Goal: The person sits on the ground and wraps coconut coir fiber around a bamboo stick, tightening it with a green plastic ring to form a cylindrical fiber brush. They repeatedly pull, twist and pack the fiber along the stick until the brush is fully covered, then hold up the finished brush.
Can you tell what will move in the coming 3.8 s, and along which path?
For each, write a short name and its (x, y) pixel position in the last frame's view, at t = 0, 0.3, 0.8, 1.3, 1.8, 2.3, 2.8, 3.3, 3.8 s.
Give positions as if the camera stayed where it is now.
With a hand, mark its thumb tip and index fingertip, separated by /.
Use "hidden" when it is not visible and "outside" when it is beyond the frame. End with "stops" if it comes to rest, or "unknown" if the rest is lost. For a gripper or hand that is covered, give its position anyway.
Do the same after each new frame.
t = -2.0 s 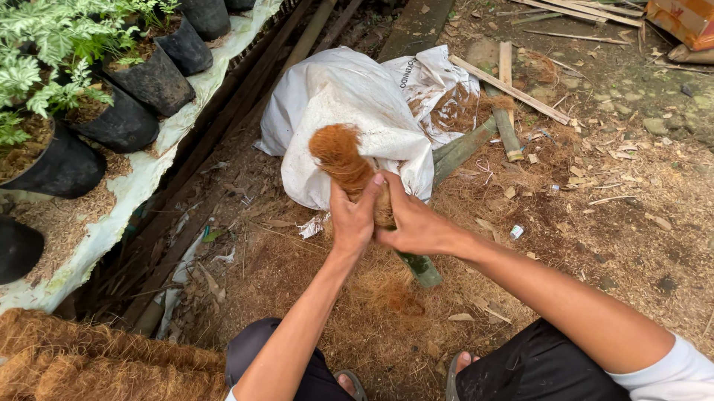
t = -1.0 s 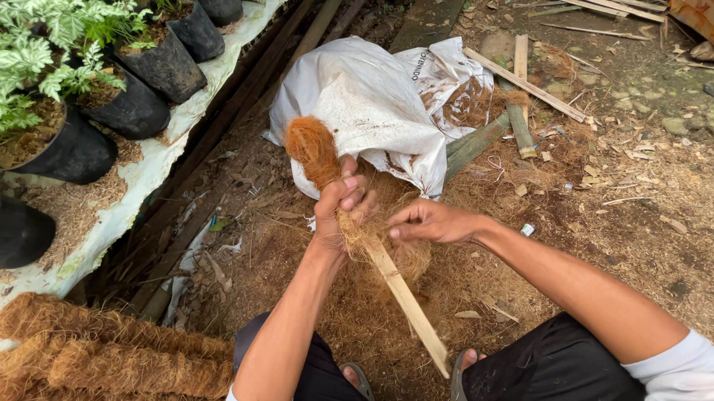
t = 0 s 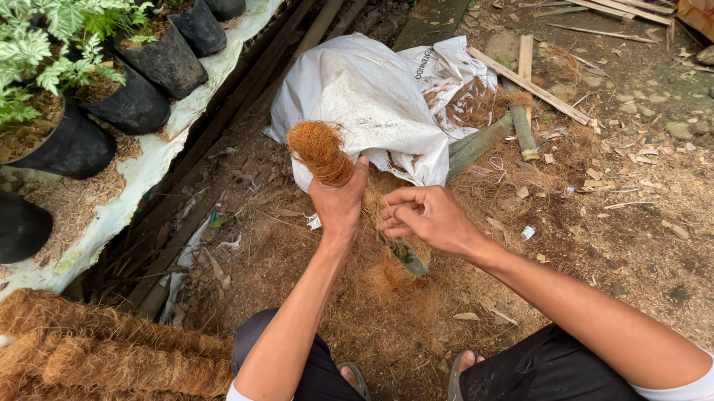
coir-wrapped bamboo stick: (357, 198) (368, 203) (382, 210) (361, 201) (362, 229) (363, 228) (363, 225) (374, 225) (365, 225)
left hand: (366, 161)/(358, 168) (382, 173)/(373, 177) (395, 180)/(387, 183) (382, 178)/(371, 170) (379, 217)/(378, 204) (406, 231)/(382, 173) (386, 223)/(388, 193) (432, 226)/(390, 161) (409, 216)/(388, 193)
right hand: (393, 212)/(383, 204) (387, 217)/(399, 211) (388, 235)/(393, 170) (402, 236)/(411, 205) (405, 226)/(391, 180) (418, 200)/(413, 191) (419, 232)/(405, 158) (407, 200)/(412, 173) (415, 211)/(408, 156)

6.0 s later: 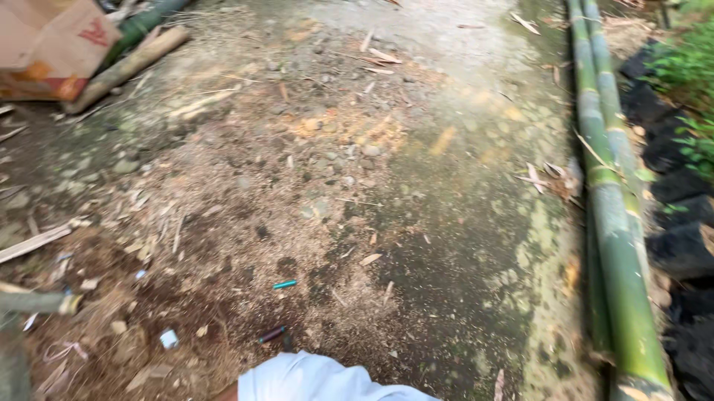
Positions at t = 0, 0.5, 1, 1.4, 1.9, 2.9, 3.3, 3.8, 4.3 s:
dark thread spool with green core: (271, 334) hidden hidden hidden hidden (242, 361) outside outside outside

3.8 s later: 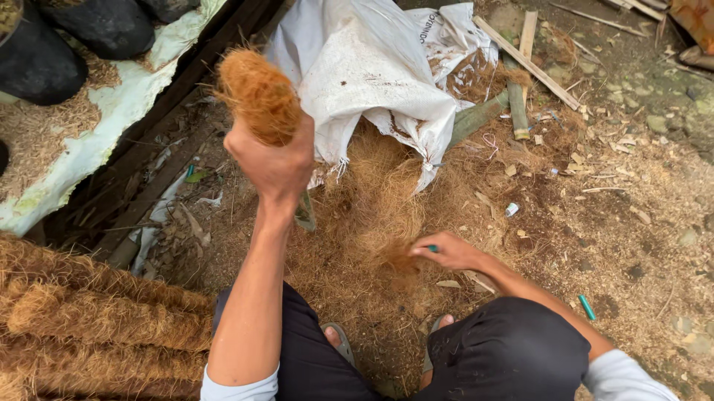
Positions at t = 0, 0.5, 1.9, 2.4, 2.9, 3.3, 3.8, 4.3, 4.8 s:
coir-wrapped bamboo stick: (279, 139) (357, 144) (362, 178) (389, 173) (393, 178) (376, 167) (367, 162) (371, 180) (380, 173)
dark thread spool with green core: (432, 248) (542, 147) (522, 118) (493, 135) (483, 141) (481, 132) (511, 124) (551, 156) (467, 127)
left hand: (304, 110)/(296, 104) (384, 128)/(363, 117) (415, 130)/(395, 140) (431, 143)/(422, 134) (425, 157)/(427, 136) (400, 151)/(389, 133) (388, 137)/(372, 126) (419, 134)/(394, 123) (430, 150)/(395, 136)
right hand: (399, 253)/(391, 255) (554, 183)/(508, 85) (522, 130)/(555, 107) (495, 144)/(518, 124) (493, 146)/(509, 128) (486, 134)/(487, 116) (489, 141)/(476, 125) (511, 183)/(504, 189) (449, 153)/(439, 131)

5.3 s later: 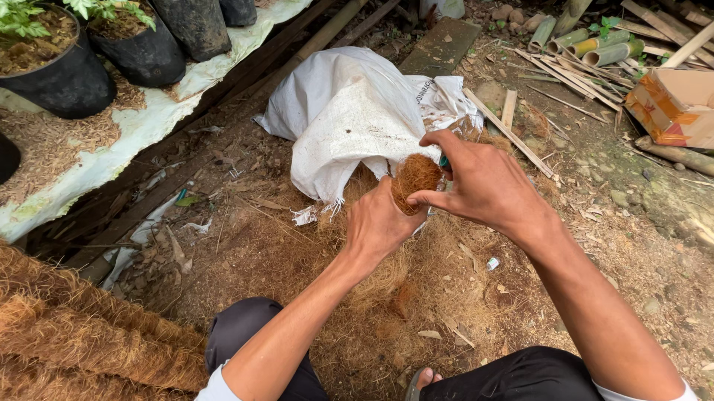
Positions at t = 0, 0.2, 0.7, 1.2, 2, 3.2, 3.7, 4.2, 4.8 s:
coir-wrapped bamboo stick: (385, 217) (385, 220) (389, 234) (381, 227) (398, 249) (394, 245) (364, 231) (391, 243) (377, 246)
dark thread spool with green core: (446, 165) (444, 168) (456, 173) (491, 164) (480, 149) (486, 206) (474, 208) (463, 211) (448, 257)
left hand: (425, 211)/(396, 195) (419, 217)/(395, 190) (437, 221)/(413, 194) (423, 218)/(399, 197) (451, 267)/(426, 232) (446, 259)/(420, 232) (415, 220)/(396, 209) (442, 258)/(419, 233) (425, 254)/(416, 228)
right hand: (416, 204)/(426, 145) (414, 203)/(421, 156) (427, 207)/(436, 165) (449, 190)/(455, 154) (459, 166)/(456, 162) (459, 208)/(487, 222) (439, 283)/(453, 281) (437, 212)/(452, 228) (456, 260)/(473, 257)

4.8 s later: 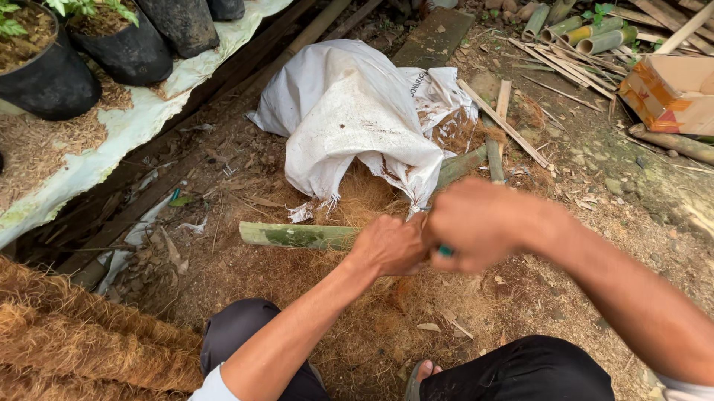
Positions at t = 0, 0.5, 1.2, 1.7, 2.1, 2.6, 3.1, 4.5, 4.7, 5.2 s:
coir-wrapped bamboo stick: (374, 241) (366, 221) (377, 240) (347, 218) (337, 225) (372, 233) (323, 217) (346, 227) (371, 243) (358, 237)
dark thread spool with green core: (445, 250) (455, 217) (465, 199) (449, 228) (490, 203) (473, 187) hidden (429, 304) (451, 231) (439, 215)
left hand: (423, 247)/(413, 221) (423, 223)/(395, 195) (421, 259)/(421, 220) (391, 209)/(379, 187) (386, 222)/(373, 199) (418, 254)/(402, 223) (373, 209)/(363, 186) (396, 222)/(389, 216) (411, 246)/(404, 237) (411, 249)/(405, 221)
right hand: (453, 252)/(471, 249) (418, 224)/(427, 235) (438, 218)/(465, 215) (419, 221)/(443, 235) (471, 202)/(499, 216) (443, 197)/(476, 201) (437, 248)/(461, 253) (436, 277)/(443, 272) (438, 247)/(460, 245) (415, 260)/(448, 235)

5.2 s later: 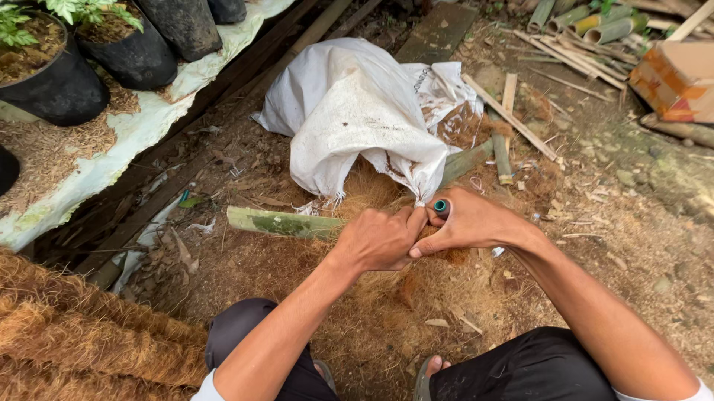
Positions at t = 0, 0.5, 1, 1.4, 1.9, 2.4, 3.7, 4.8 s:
coir-wrapped bamboo stick: (363, 232) (370, 239) (372, 227) (369, 230) (371, 234) (356, 237) (370, 250) (370, 252)
dark thread spool with green core: (442, 208) (457, 209) (466, 204) (464, 202) (471, 211) (465, 239) (453, 241) (454, 239)
left hand: (416, 243)/(409, 215) (414, 262)/(426, 205) (400, 239)/(423, 215) (397, 245)/(411, 214) (389, 245)/(407, 227) (383, 252)/(403, 234) (404, 261)/(410, 257) (399, 268)/(406, 251)
right hand: (419, 254)/(452, 228) (429, 247)/(460, 230) (434, 240)/(470, 224) (434, 241)/(470, 222) (439, 233)/(472, 238) (440, 247)/(483, 254) (443, 257)/(465, 255) (440, 257)/(464, 250)

